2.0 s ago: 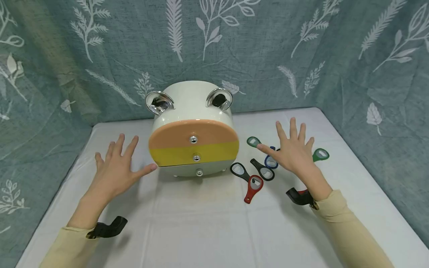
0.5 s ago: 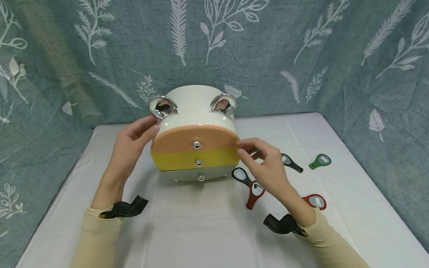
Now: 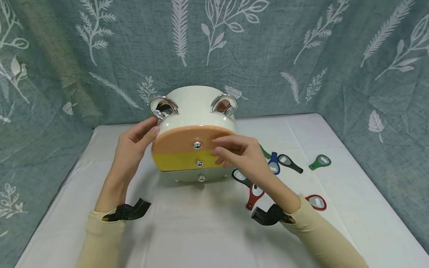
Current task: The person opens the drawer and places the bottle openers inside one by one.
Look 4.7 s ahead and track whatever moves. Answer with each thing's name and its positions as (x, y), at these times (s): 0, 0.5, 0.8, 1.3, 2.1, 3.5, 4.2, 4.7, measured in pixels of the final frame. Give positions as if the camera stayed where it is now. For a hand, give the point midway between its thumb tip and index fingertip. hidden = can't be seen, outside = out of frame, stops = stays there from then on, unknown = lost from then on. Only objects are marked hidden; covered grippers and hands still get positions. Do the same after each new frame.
orange drawer with silver knob: (196, 140) (196, 140) (196, 140) (194, 139) (196, 144) (194, 158) stops
right hand: (206, 147) (194, 147) (194, 146) (188, 143) (188, 153) (189, 176) (255, 166) (249, 184)

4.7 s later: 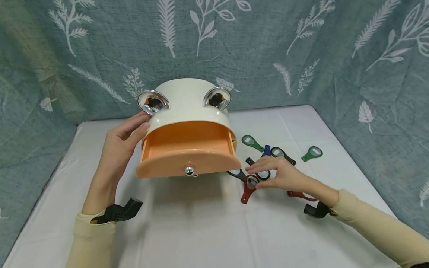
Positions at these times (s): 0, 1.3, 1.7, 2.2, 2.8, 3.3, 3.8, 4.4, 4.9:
red bottle opener: (249, 188) (249, 188) (249, 187) (247, 186) (245, 187) (244, 185) (249, 170) (267, 135) (241, 129)
right hand: (243, 179) (241, 182) (242, 182) (240, 181) (240, 184) (243, 185) (246, 171) (264, 139) (242, 134)

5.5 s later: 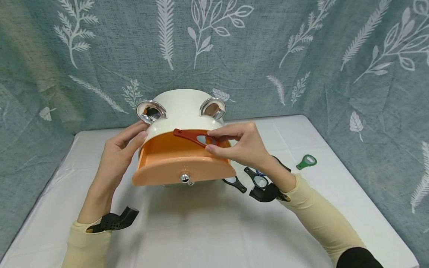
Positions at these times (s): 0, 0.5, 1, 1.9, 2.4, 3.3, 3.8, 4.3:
red bottle opener: (196, 138) (202, 158) stops
right hand: (200, 143) (203, 144) (233, 140) (231, 173) (230, 175) (226, 181) (230, 184) (232, 185)

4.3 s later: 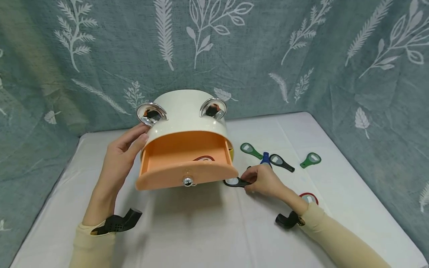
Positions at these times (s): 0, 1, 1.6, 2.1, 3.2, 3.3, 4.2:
black bottle opener: (237, 182) (247, 173) (259, 148) (234, 136) (189, 143) (188, 158) (188, 158)
right hand: (234, 184) (245, 173) (258, 150) (236, 140) (199, 135) (202, 133) (249, 160)

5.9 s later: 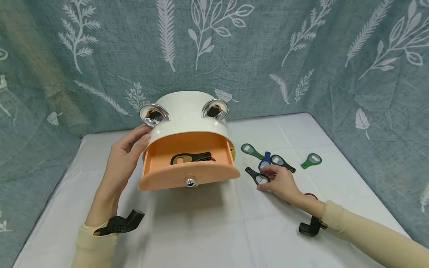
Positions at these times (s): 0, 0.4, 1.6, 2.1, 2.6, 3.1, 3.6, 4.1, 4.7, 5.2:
black bottle opener: (259, 177) (258, 178) (253, 181) (254, 179) (260, 154) (252, 137) (220, 141) (208, 141) (204, 142) (199, 144)
right hand: (249, 178) (249, 179) (246, 182) (247, 178) (254, 155) (249, 140) (221, 143) (209, 142) (205, 143) (202, 144)

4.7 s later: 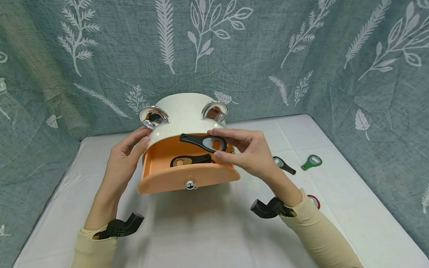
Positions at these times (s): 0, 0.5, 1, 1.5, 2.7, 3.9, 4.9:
black bottle opener: (204, 142) (200, 144) (199, 145) (203, 159) stops
right hand: (206, 144) (202, 146) (200, 146) (200, 146) (206, 174) (179, 184) (179, 174)

